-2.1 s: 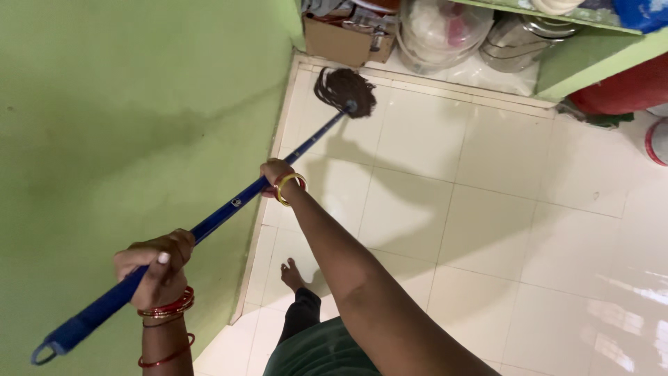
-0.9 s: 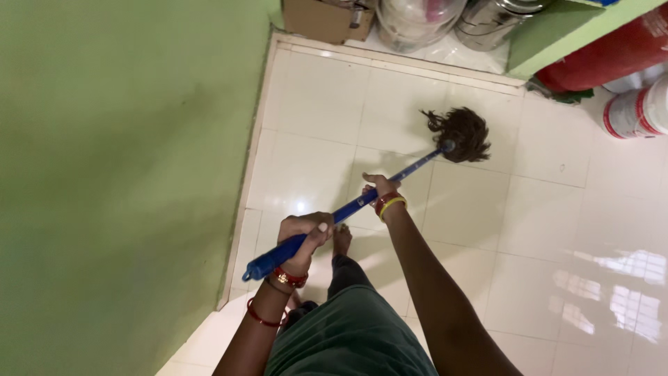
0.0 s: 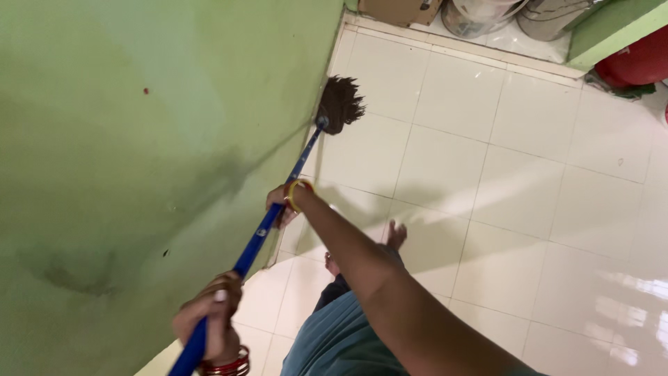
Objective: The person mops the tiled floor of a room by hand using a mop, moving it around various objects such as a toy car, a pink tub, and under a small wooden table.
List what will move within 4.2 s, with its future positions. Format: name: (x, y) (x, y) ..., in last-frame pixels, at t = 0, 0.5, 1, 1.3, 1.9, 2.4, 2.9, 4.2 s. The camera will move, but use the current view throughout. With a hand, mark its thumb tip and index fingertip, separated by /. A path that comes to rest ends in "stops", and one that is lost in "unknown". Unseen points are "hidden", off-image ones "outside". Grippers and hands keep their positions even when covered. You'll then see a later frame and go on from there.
blue-handled string mop: (295, 171) (282, 197) (376, 207) (463, 232) (533, 281) (419, 266) (285, 295) (394, 332)
left hand: (220, 294)/(223, 310) (179, 311)/(181, 330) (290, 276)/(276, 296) (398, 279)/(402, 283) (486, 317)/(469, 330) (362, 361)/outside outside outside
right hand: (269, 201)/(268, 201) (237, 222)/(243, 225) (323, 210)/(328, 214) (404, 220)/(404, 223) (477, 261)/(498, 272) (376, 249)/(379, 249) (262, 290)/(271, 283) (338, 297)/(338, 297)

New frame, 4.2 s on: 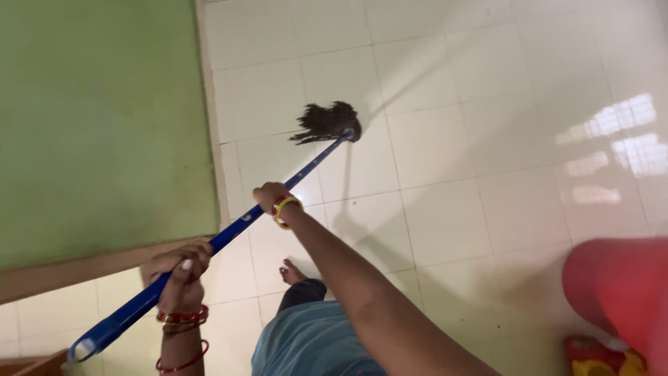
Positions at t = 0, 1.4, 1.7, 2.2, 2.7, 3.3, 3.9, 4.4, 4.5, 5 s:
blue-handled string mop: (294, 180) (256, 237) (177, 273) (127, 316) (184, 305) (321, 295) (381, 341) (269, 331) (238, 332) (163, 311)
left hand: (189, 262)/(186, 282) (125, 360)/(118, 374) outside outside outside (168, 368)/outside (281, 364)/outside outside outside outside
right hand: (263, 199)/(266, 201) (249, 240)/(253, 241) (170, 280)/(174, 286) (75, 345)/(83, 352) (139, 314)/(152, 320) (298, 280)/(294, 276) (365, 305)/(366, 309) (264, 296)/(262, 304) (234, 297)/(231, 305) (107, 310)/(119, 317)

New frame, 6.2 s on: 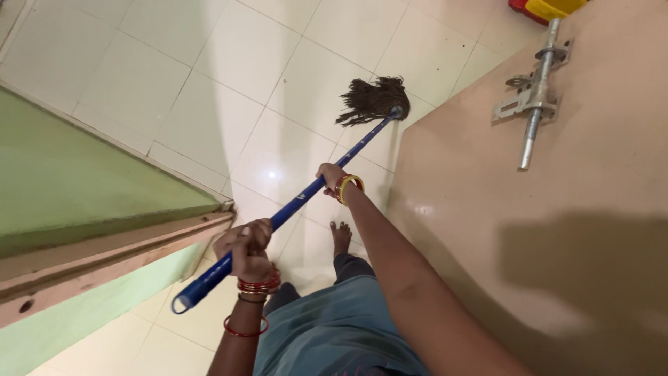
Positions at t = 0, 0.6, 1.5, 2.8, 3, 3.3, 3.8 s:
blue-handled string mop: (344, 160) (282, 221) (241, 278) (198, 328) (226, 363) outside outside
left hand: (242, 233)/(246, 255) (138, 283)/(138, 300) (26, 349)/(19, 369) outside outside outside outside
right hand: (319, 172)/(320, 179) (265, 215)/(267, 218) (241, 244)/(247, 245) (171, 293)/(168, 295) (209, 314)/(197, 303) (250, 342)/(247, 344) (256, 359)/(266, 358)

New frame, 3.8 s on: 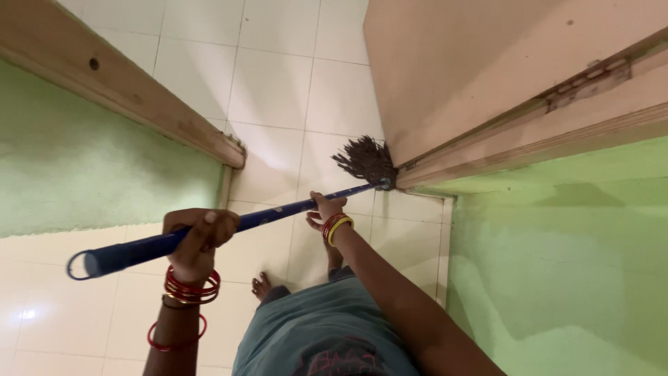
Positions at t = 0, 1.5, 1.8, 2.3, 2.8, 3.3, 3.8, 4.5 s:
blue-handled string mop: (341, 194) (139, 278) (188, 267) (323, 258) (359, 257) (369, 289) (376, 318) (388, 254)
left hand: (205, 211)/(201, 246) outside outside (141, 281)/(130, 303) (287, 277)/(281, 281) (317, 261)/(296, 267) (361, 294)/(335, 300) (368, 313)/(339, 314)
right hand: (313, 193)/(322, 199) (99, 295)/(102, 295) (145, 269)/(149, 285) (286, 239)/(283, 244) (361, 235)/(355, 239) (364, 268)/(358, 274) (375, 294)/(374, 295) (378, 220)/(378, 223)

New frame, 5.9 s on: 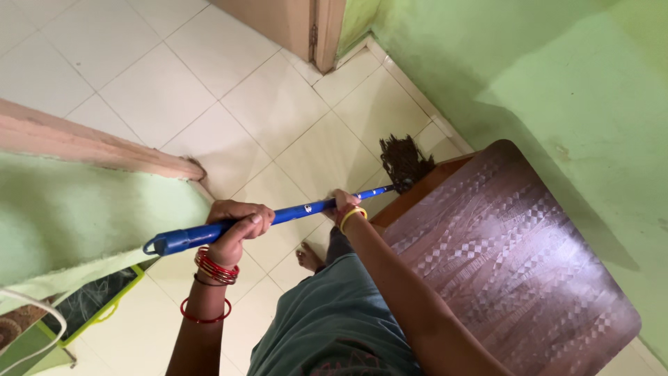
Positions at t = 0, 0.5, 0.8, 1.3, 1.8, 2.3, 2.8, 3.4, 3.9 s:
blue-handled string mop: (328, 204) (285, 189) (282, 173) (253, 187) (317, 209) (320, 234) (251, 249) (216, 323) outside
left hand: (253, 215)/(250, 231) (220, 238)/(226, 232) (252, 235)/(254, 230) (163, 246)/(165, 281) (216, 223)/(206, 255) (226, 261)/(226, 292) (189, 348)/(199, 339) outside outside
right hand: (332, 191)/(337, 194) (289, 179)/(291, 179) (276, 162)/(288, 150) (252, 179)/(262, 184) (313, 201)/(317, 211) (319, 223)/(318, 229) (249, 231)/(253, 229) (221, 288)/(229, 287) (243, 348)/(249, 336)

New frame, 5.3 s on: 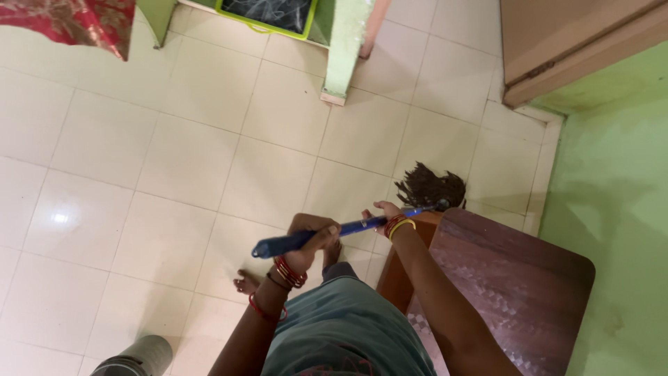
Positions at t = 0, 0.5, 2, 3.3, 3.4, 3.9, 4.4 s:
blue-handled string mop: (374, 221) (274, 248) (79, 231) (247, 261) (240, 269) (230, 330) (239, 323)
left hand: (329, 224)/(322, 243) (191, 294)/(193, 301) outside (146, 235)/(122, 251) (138, 246)/(113, 262) (168, 280)/(143, 290) (140, 339)/(110, 344)
right hand: (375, 204)/(374, 211) (298, 221)/(301, 226) (49, 257)/(54, 265) (278, 245)/(276, 246) (276, 253)/(272, 254) (259, 313)/(265, 316) (279, 290)/(279, 294)

